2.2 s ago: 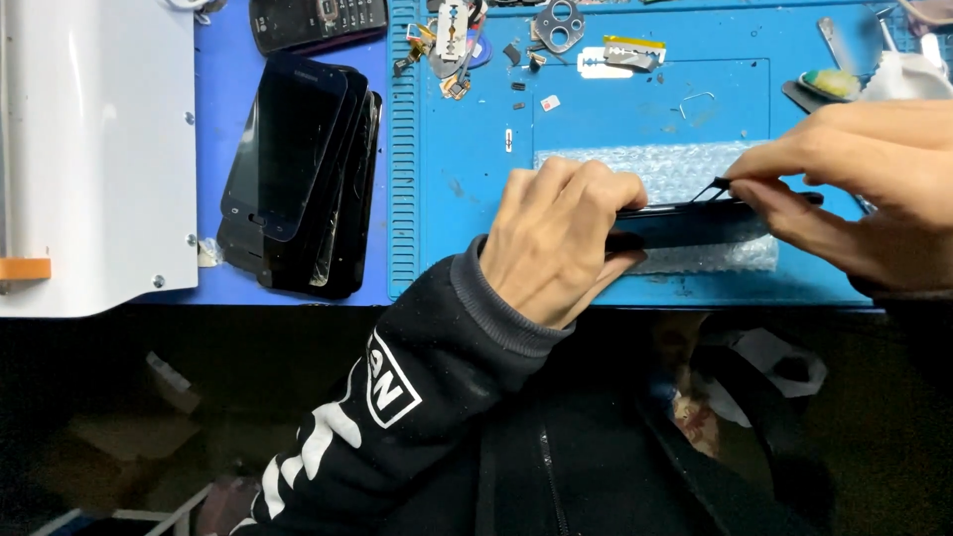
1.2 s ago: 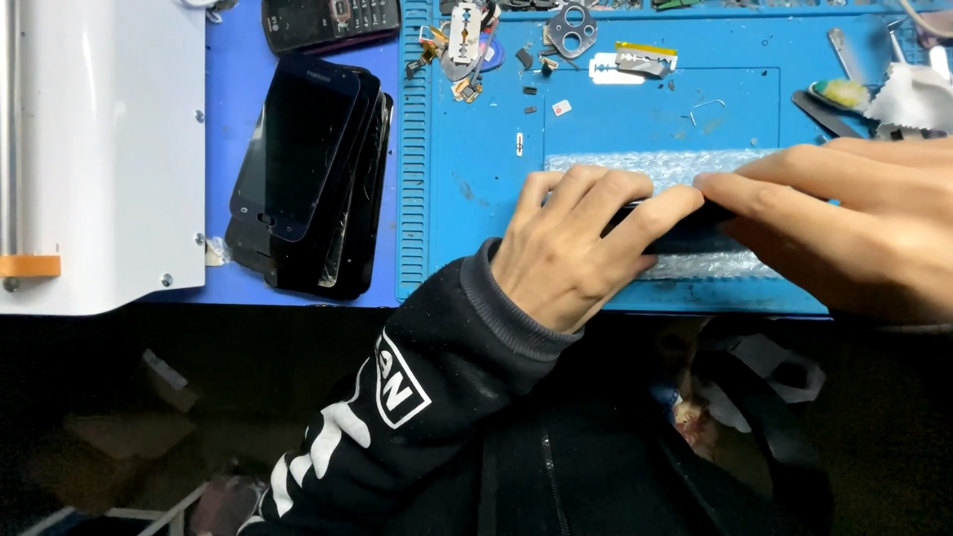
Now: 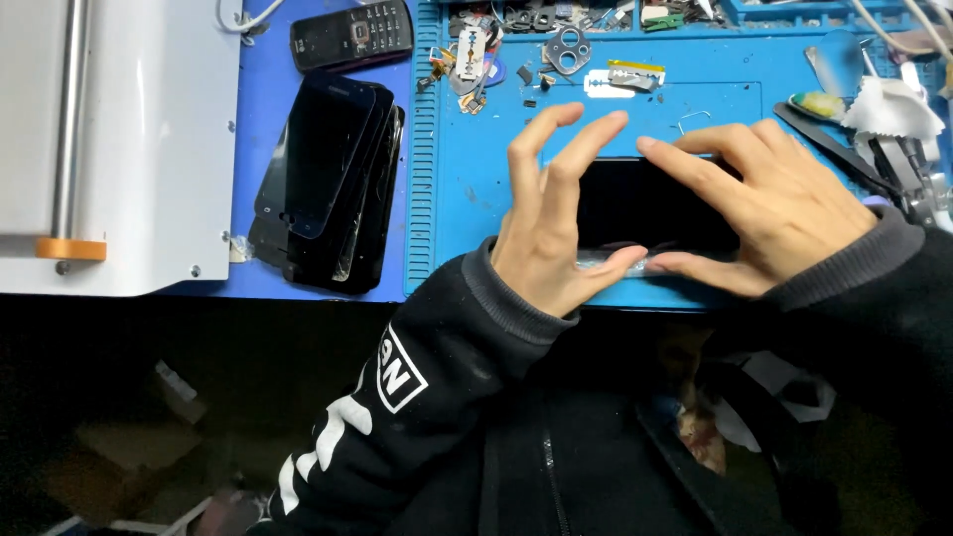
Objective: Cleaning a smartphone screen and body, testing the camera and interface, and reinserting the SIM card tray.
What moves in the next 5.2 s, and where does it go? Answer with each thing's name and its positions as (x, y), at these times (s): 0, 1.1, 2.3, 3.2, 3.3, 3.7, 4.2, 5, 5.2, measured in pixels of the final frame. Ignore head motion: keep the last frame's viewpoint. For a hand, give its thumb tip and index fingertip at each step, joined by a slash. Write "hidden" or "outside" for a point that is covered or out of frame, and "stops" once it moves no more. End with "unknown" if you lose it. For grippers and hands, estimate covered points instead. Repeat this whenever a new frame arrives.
black iPhone: (667, 205) (706, 164) (648, 191) (681, 200) stops
left hand: (638, 252)/(612, 122) (638, 189)/(626, 89) (619, 191)/(586, 80) (622, 261)/(615, 97) (621, 257)/(614, 94) (620, 255)/(612, 92) (619, 255)/(614, 93) (620, 256)/(608, 98) (620, 256)/(608, 97)
right hand: (659, 266)/(647, 142) (688, 206)/(699, 96) (652, 225)/(629, 150) (656, 276)/(683, 110) (651, 273)/(682, 111) (651, 274)/(679, 110) (652, 272)/(682, 108) (654, 273)/(674, 112) (653, 273)/(675, 112)

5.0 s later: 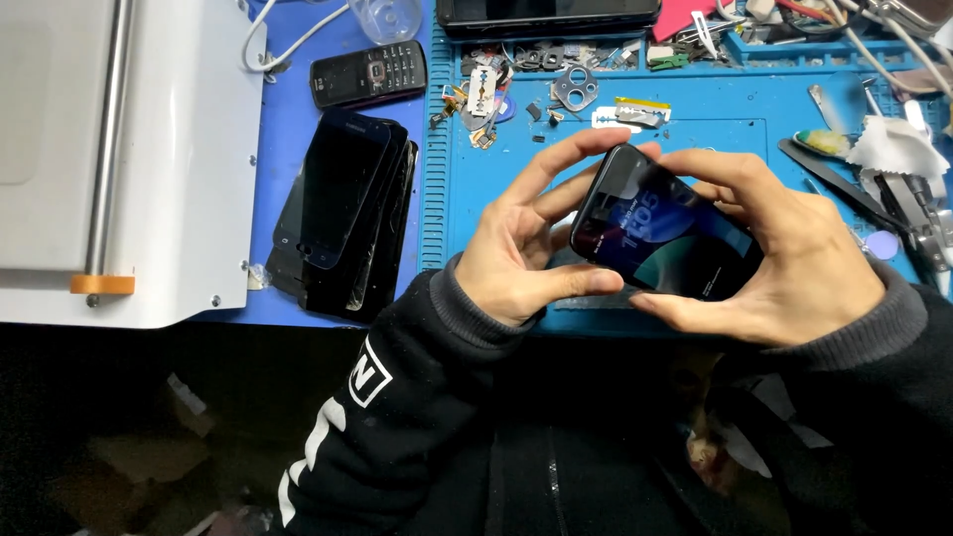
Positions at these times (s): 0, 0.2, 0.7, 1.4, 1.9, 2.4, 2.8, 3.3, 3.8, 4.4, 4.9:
black iPhone: (675, 237) (674, 237) (674, 238) (672, 238) (669, 225) (659, 207) (647, 207) (645, 212) (646, 215) (725, 204) (940, 224)
bubble wrap pouch: (614, 299) (614, 299) (614, 299) (614, 299) (614, 299) (614, 299) (614, 299) (614, 299) (614, 299) (614, 299) (687, 259)
left hand: (618, 293)/(607, 143) (617, 293)/(608, 143) (617, 294)/(610, 144) (614, 293)/(608, 144) (615, 281)/(602, 134) (553, 198)/(591, 139) (531, 205)/(580, 135) (526, 198)/(581, 138) (513, 181)/(579, 139) (556, 218)/(595, 161) (672, 310)/(673, 195)
right hand: (653, 308)/(671, 157) (652, 308)/(672, 158) (654, 309)/(674, 158) (653, 308)/(673, 157) (643, 301)/(674, 154) (629, 255)/(669, 130) (624, 191)/(650, 150) (619, 199)/(640, 151) (661, 153)/(644, 142) (691, 266)/(731, 145) (852, 271)/(924, 193)

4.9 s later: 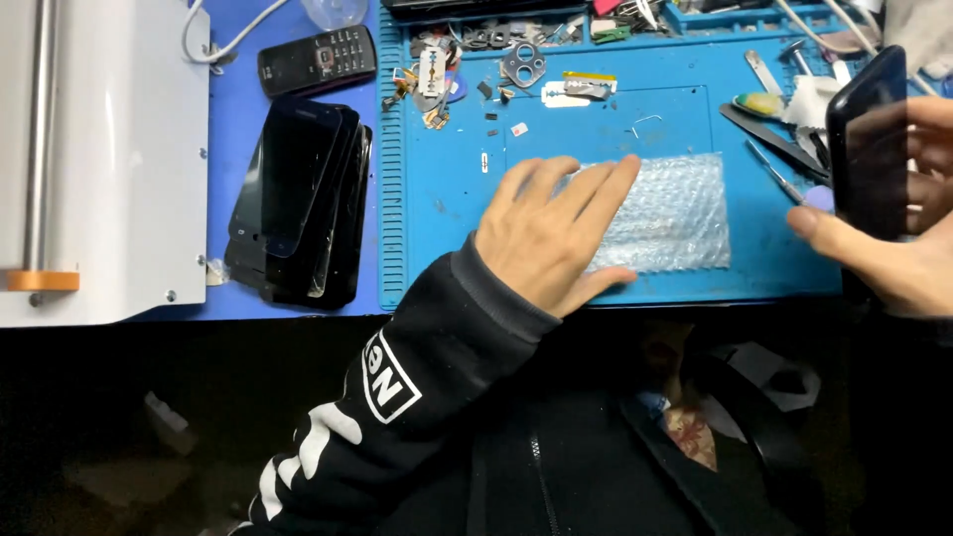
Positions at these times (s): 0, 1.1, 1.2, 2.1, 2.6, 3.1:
black iPhone: (870, 167) (860, 161) (858, 157) (832, 77) (781, 68) (848, 22)
bubble wrap pouch: (637, 213) (570, 157) (562, 177) (484, 123) (549, 141) (682, 111)
left hand: (630, 269)/(621, 153) (552, 186)/(542, 119) (567, 197)/(543, 120) (428, 93)/(490, 72) (528, 118)/(630, 114) (611, 231)/(559, 61)
right hand: (796, 219)/(854, 139) (801, 179)/(865, 89) (803, 174)/(868, 82) (863, 69)/(803, 12) (727, 142)/(795, 2) outside

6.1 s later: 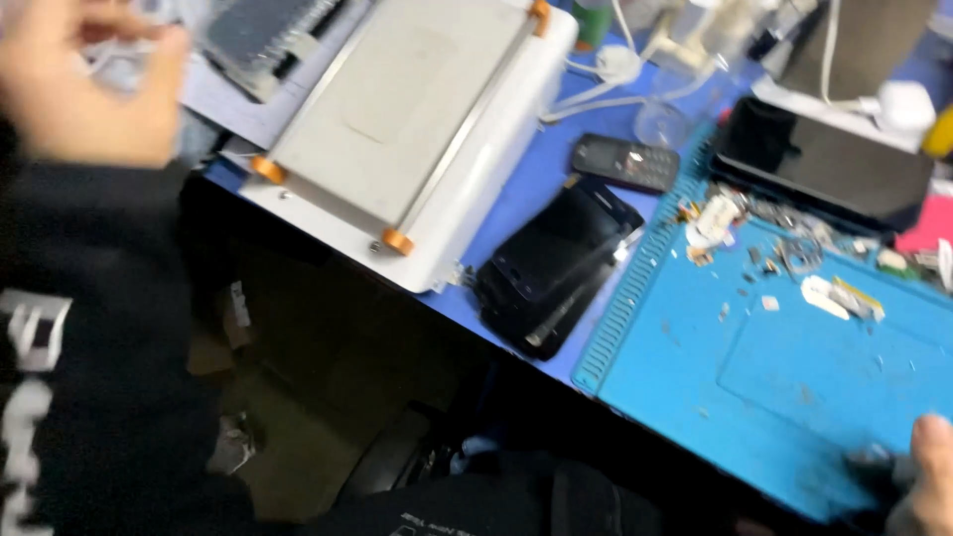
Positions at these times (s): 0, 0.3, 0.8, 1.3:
left hand: (183, 62)/(145, 43) (357, 365)/(351, 424) (622, 370)/(633, 323) (589, 261)/(579, 192)
right hand: outside/(942, 474) (936, 503)/(916, 490) outside (858, 461)/(829, 476)

